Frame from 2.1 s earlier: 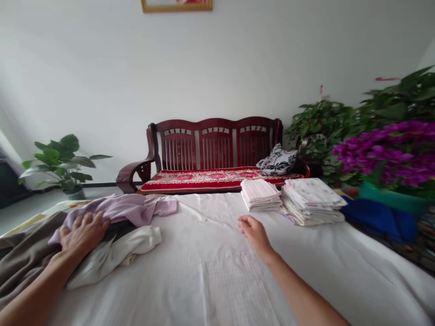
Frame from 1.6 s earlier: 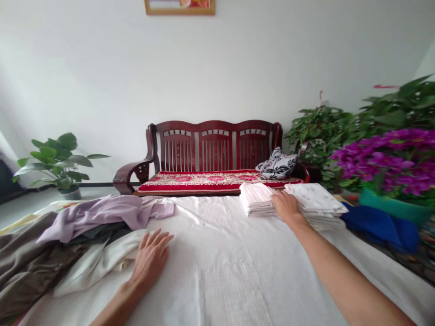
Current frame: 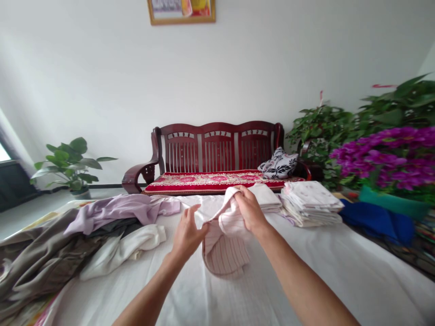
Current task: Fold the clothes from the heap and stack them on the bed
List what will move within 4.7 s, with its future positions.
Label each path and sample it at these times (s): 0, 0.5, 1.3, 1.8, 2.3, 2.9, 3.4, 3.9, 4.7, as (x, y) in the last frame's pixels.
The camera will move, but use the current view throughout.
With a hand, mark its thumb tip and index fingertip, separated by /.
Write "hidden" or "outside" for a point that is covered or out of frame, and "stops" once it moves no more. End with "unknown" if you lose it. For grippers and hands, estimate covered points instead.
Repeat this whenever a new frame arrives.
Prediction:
pale pink striped garment: (226, 237) (211, 206) (195, 224) (86, 196) (85, 223) (79, 229) stops
off-white ribbed garment: (266, 196) (266, 196) (266, 196) (266, 196) (266, 196) (257, 196) (255, 189) (237, 238) (246, 264)
left hand: (207, 222)/(202, 208) (183, 204)/(185, 203) (166, 183)/(168, 177) (61, 197)/(59, 189) (80, 250)/(92, 240) (168, 247)/(175, 236) (168, 248)/(176, 239) (199, 233)/(201, 221) (209, 218)/(215, 223)
right hand: (232, 191)/(230, 191) (241, 181)/(239, 179) (230, 229)/(227, 225) (236, 230)/(232, 229) (237, 233)/(232, 230) (269, 203)/(266, 204) (261, 171)/(257, 171) (229, 175)/(230, 180) (217, 189)/(222, 191)

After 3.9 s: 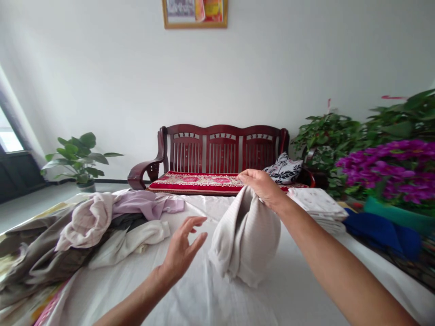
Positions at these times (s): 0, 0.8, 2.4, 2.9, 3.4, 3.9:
off-white ribbed garment: (246, 235) (257, 254) hidden hidden (118, 252) (118, 252)
left hand: (205, 231)/(207, 220) (214, 218)/(219, 223) unknown
right hand: (237, 176)/(237, 182) (227, 190)/(230, 192) (204, 231)/(202, 227) (215, 245)/(211, 243) (264, 216)/(260, 213) (269, 211)/(266, 214)

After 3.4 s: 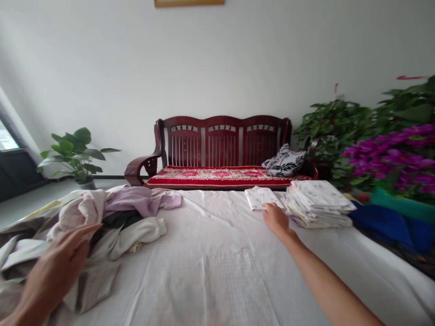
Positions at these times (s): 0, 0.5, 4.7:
white printed garment: (263, 198) (262, 197) (60, 268)
left hand: (106, 240)/(117, 229) (167, 246)/(172, 236) (149, 234)/(155, 227)
right hand: (266, 211)/(260, 207) (270, 206)/(267, 208) (314, 205)/(319, 200)

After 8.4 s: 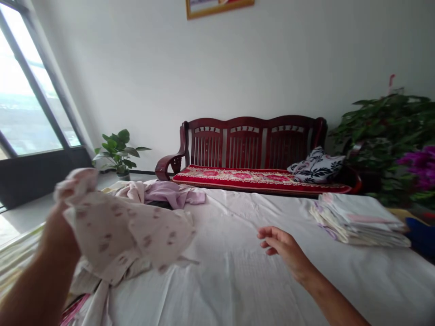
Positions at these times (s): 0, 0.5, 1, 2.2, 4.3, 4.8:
white shirt with pink sleeves: (357, 210) (357, 210) (360, 206) (307, 238) (279, 258) (242, 243)
right hand: (265, 236)/(258, 232) (267, 244)/(261, 240) (361, 220)/(352, 213) (314, 172)/(303, 176) (335, 217)/(341, 235) (304, 236)/(304, 229)

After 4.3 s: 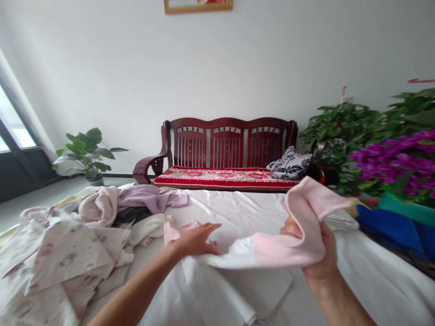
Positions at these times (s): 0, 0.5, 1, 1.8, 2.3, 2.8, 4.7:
white shirt with pink sleeves: (255, 254) (220, 242) (136, 179) (132, 191) (128, 201) stops
light grey garment: (341, 217) (341, 217) (341, 217) (341, 217) (322, 201) hidden (300, 270)
left hand: (219, 249)/(224, 230) (196, 191)/(193, 198) (109, 170)/(118, 176) unknown
right hand: (302, 209)/(307, 225) (279, 229)/(279, 222) (272, 232)/(273, 225) (276, 231)/(274, 228) (317, 209)/(317, 209) unknown

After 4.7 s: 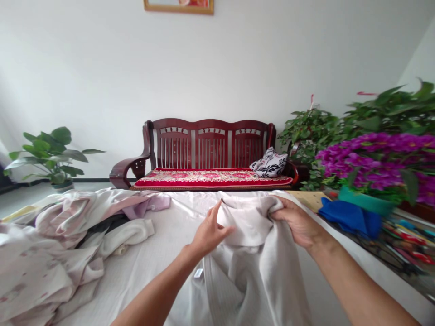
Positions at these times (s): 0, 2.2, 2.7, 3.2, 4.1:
light grey garment: (251, 258) hidden (67, 260) stops
cream dotted garment with lilac trim: (279, 208) (279, 208) (282, 203) (287, 199) (208, 223)
right hand: (269, 217)/(261, 208) (238, 237)/(234, 234) (287, 211)/(285, 210) (292, 172)/(292, 173) (259, 179)/(259, 178)

